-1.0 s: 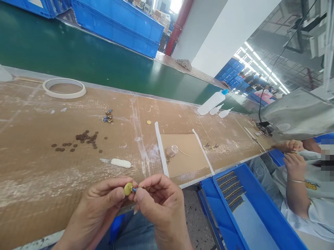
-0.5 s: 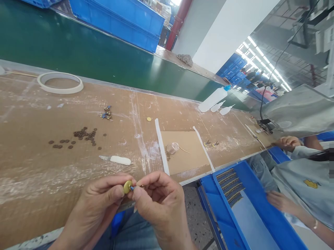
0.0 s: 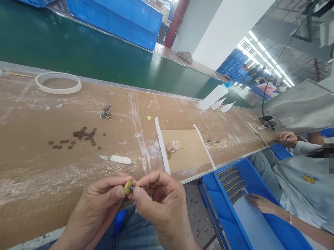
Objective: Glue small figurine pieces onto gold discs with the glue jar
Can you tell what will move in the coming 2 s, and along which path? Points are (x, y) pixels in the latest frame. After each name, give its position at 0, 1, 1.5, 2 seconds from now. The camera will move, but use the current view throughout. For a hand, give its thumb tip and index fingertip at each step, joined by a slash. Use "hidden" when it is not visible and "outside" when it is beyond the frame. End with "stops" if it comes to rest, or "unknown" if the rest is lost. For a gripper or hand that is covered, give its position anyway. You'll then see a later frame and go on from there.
right hand: (129, 189)/(134, 188) (134, 192)/(139, 193) (136, 189)/(137, 192) (135, 192)/(137, 191)

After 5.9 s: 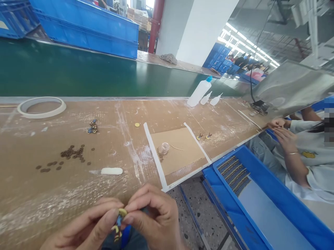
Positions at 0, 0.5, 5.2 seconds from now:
blue figurine on a gold disc: (120, 221) (137, 196) (142, 210)
right hand: (117, 222)/(121, 211) (138, 197)/(138, 200) (139, 204)/(140, 208)

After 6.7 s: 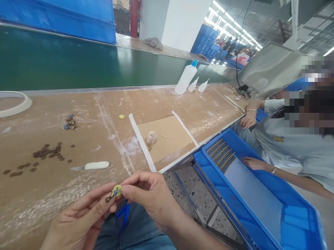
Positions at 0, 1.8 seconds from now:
right hand: (116, 193)/(119, 189) (122, 185)/(123, 194)

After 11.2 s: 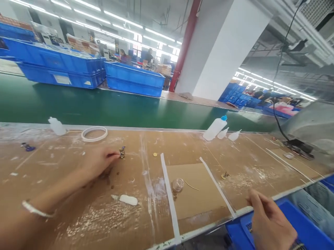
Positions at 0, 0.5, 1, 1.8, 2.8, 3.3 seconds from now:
small gold disc: (155, 154) (144, 166) (126, 186) (70, 225) (68, 222) (76, 239)
small blue figurine piece: hidden hidden hidden (123, 164) (115, 165) (93, 222)
left hand: (119, 154)/(118, 157) (159, 159)/(158, 157) (122, 184)/(125, 194) (63, 225)/(80, 215) (59, 224)/(75, 215) (77, 240)/(89, 230)

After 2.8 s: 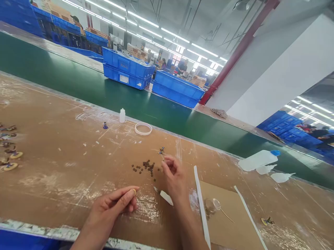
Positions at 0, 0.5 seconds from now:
small gold disc: (135, 191) (145, 207)
small blue figurine piece: (163, 159) (153, 200)
left hand: (135, 190)/(137, 188) (151, 209)/(151, 205)
right hand: (163, 164)/(161, 162) (150, 204)/(154, 199)

